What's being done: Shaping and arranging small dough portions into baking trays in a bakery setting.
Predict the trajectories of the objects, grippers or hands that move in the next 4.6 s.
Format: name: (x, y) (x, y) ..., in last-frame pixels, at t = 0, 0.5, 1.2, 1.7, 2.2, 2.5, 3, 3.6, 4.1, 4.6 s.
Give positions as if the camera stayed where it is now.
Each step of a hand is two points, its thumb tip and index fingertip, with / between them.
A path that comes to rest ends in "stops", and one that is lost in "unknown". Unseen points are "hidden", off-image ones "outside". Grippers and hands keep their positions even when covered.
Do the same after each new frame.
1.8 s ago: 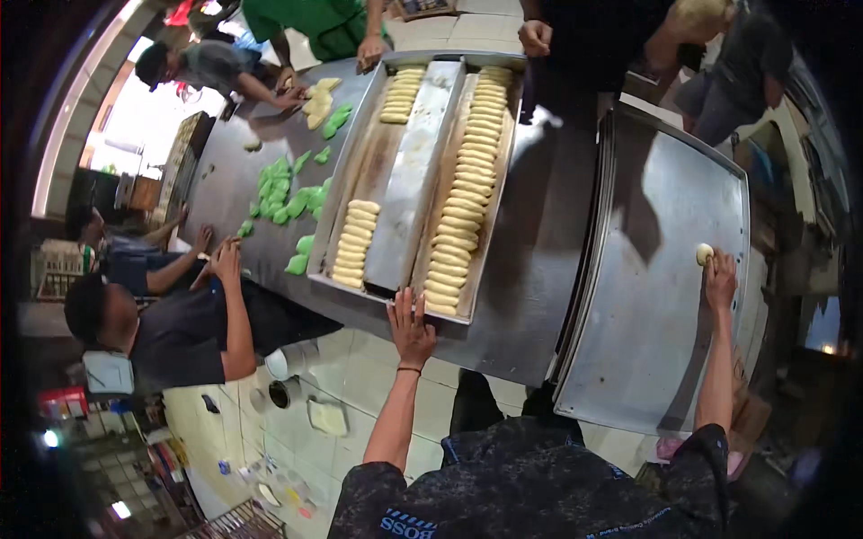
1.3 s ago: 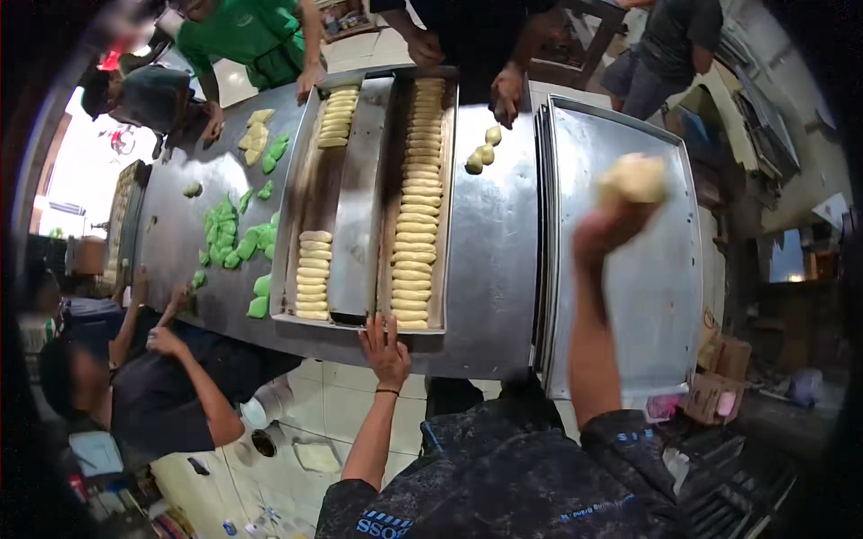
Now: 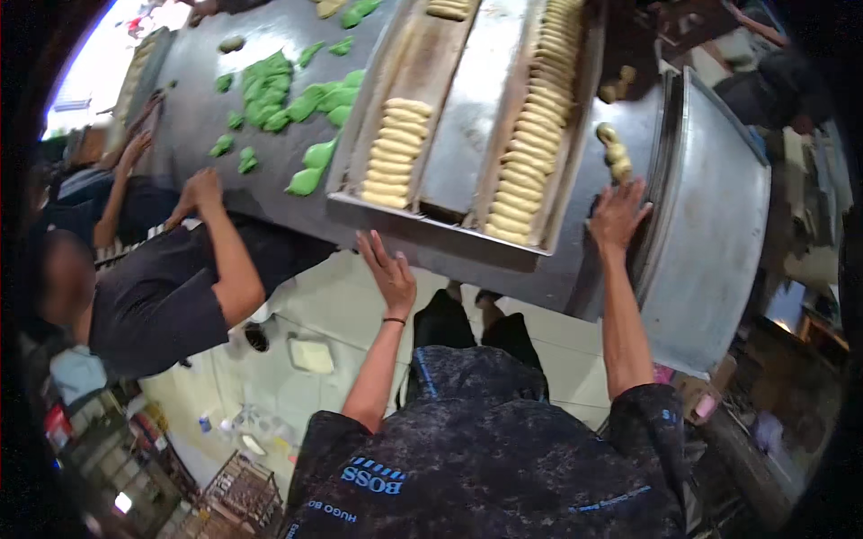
pale yellow dough piece: (587, 275) (576, 270) (410, 86) (410, 100) stops
pale yellow dough piece: (620, 167) (620, 167) (620, 167) (620, 167) (615, 164) (608, 200) (610, 183) (605, 308) (685, 398) (728, 481)
pale yellow dough piece: (615, 152) (615, 152) (615, 152) (615, 152) (615, 152) (614, 163) (611, 160) (590, 268) (633, 326) (640, 188)
left hand: (401, 256)/(379, 234) (409, 296)/(412, 282) (398, 88)/(402, 78) (405, 105)/(415, 88) (424, 104)/(438, 93) (396, 109)/(408, 90) (407, 236)/(414, 215) (515, 290)/(531, 272) (621, 326)/(622, 323) (660, 199)/(654, 192)
right hand: (603, 195)/(621, 176) (583, 279)/(586, 260) (443, 86)/(435, 83) (488, 115)/(473, 107) (611, 177)/(623, 167) (602, 234)/(604, 230) (600, 186)/(617, 177) (597, 309)/(602, 302) (688, 403)/(694, 409) (728, 492)/(735, 494)

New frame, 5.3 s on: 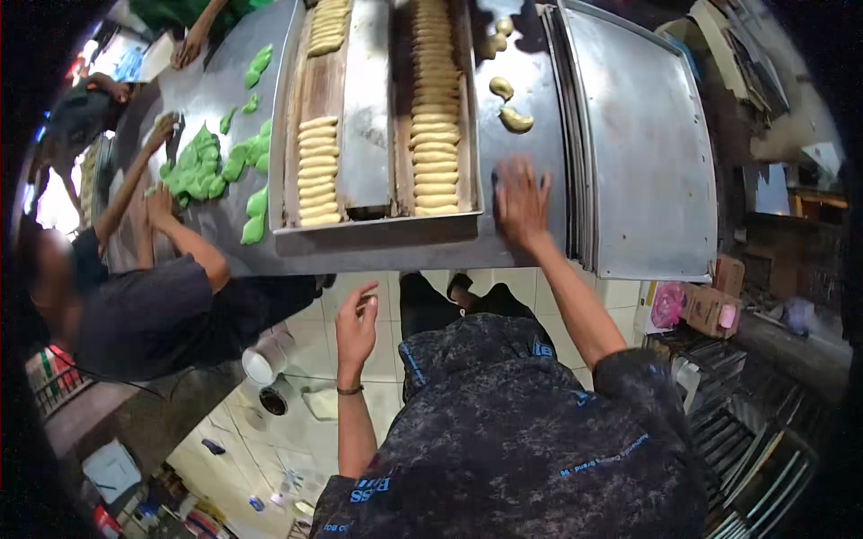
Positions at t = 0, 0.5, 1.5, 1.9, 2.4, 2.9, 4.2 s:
pale yellow dough piece: hidden hidden (316, 108) (298, 120) stops
left hand: (374, 302)/(378, 286) (374, 296)/(377, 277) (318, 133)/(324, 117) (294, 130)/(299, 121) (292, 130)/(298, 108) (337, 217)/(338, 198) (229, 170)/(232, 165)
right hand: (502, 192)/(504, 164) (503, 234)/(504, 203) (350, 111)/(347, 101) (324, 114)/(320, 111) (376, 87)/(357, 72) (529, 142)/(525, 129) (567, 205)/(574, 204)

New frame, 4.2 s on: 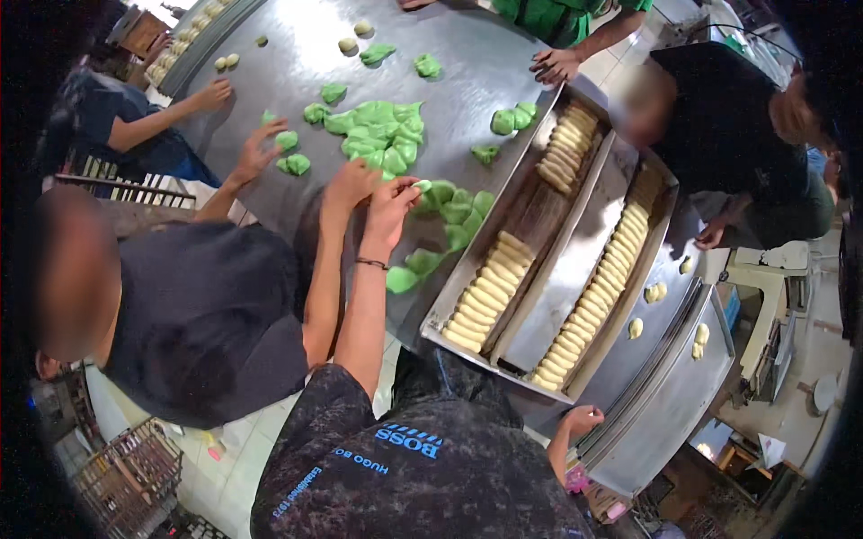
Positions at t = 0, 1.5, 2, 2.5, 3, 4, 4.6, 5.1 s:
pale yellow dough piece: hidden (583, 394) (597, 330) (538, 247) (523, 238) stops
pale yellow dough piece: (635, 327) (635, 327) (635, 327) (635, 327) (635, 327) (619, 335) (604, 362) (591, 384)
left hand: (414, 192)/(419, 187) (476, 411)/(486, 397) (537, 319)/(548, 300) (515, 248)/(525, 240) (506, 229)/(521, 218) (515, 345)/(532, 316) (514, 412)/(525, 392) (490, 385)/(500, 363)
right hand: (595, 410)/(598, 411) (597, 388)/(604, 381) (594, 345)/(599, 338) (555, 267)/(551, 254) (537, 240)/(527, 230) (620, 335)/(623, 327) (616, 338)/(632, 326) (592, 387)/(601, 374)

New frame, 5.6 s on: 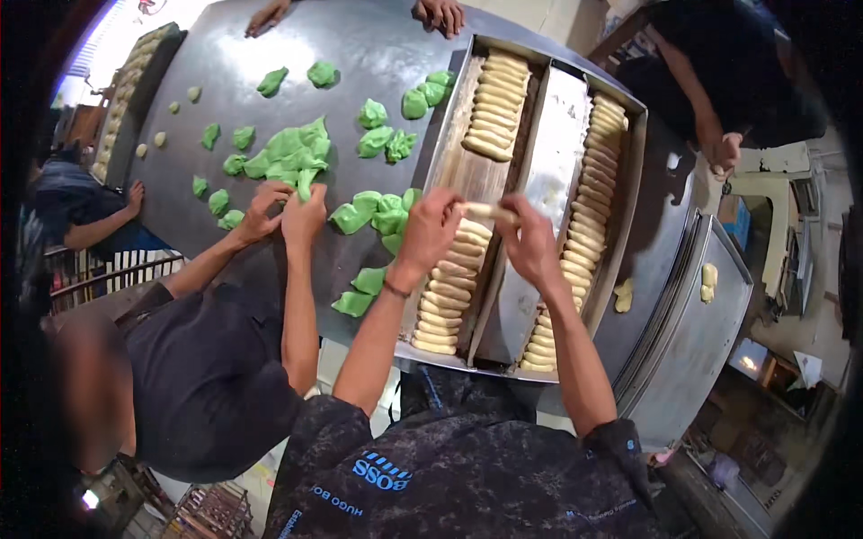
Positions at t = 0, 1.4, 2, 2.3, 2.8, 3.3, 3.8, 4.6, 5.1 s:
pale yellow dough piece: (623, 300) (596, 396) (658, 496) (654, 443) (623, 404) (593, 368) (477, 192) (476, 206) (476, 206)
pale yellow dough piece: (623, 287) (582, 370) (655, 317) (626, 298) (626, 298) (626, 298) (626, 298) (619, 304) (594, 339)
left hand: (458, 212)/(460, 205) (537, 391)/(550, 372) (672, 380)/(678, 364) (605, 372)/(616, 350) (471, 416)/(476, 399) (476, 360)/(485, 341) (460, 199)/(466, 193) (484, 313)/(497, 297) (483, 395)/(495, 379)
right hand: (504, 231)/(496, 211) (589, 394)/(597, 374) (654, 488)/(667, 486) (630, 450)/(649, 446) (619, 294)/(636, 281) (585, 373)/(597, 357) (492, 210)/(490, 201) (619, 306)/(624, 293) (564, 376)/(585, 362)

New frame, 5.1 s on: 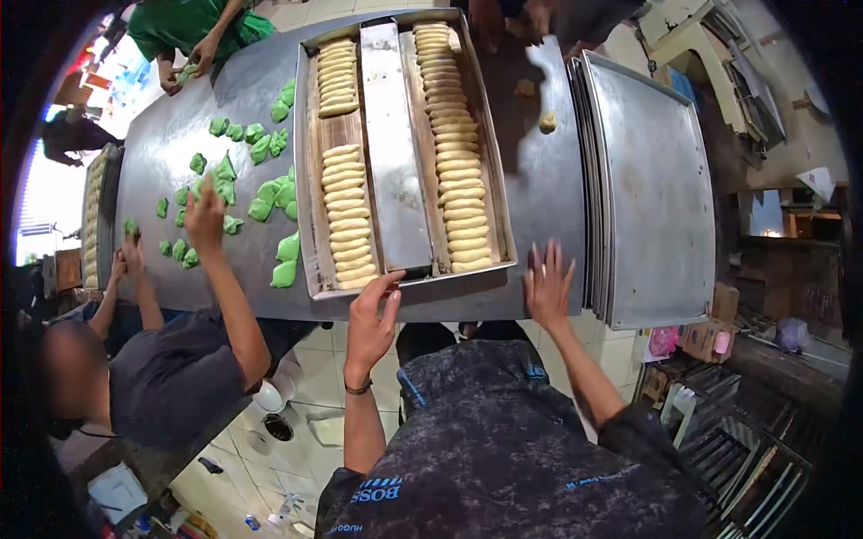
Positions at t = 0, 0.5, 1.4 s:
pale yellow dough piece: (529, 219) (526, 264) (338, 129)
left hand: (396, 297)/(401, 276) (432, 338)/(438, 317) (327, 137)/(330, 127)
right hand: (526, 275)/(537, 248) (521, 274)/(534, 249) (344, 129)/(338, 126)

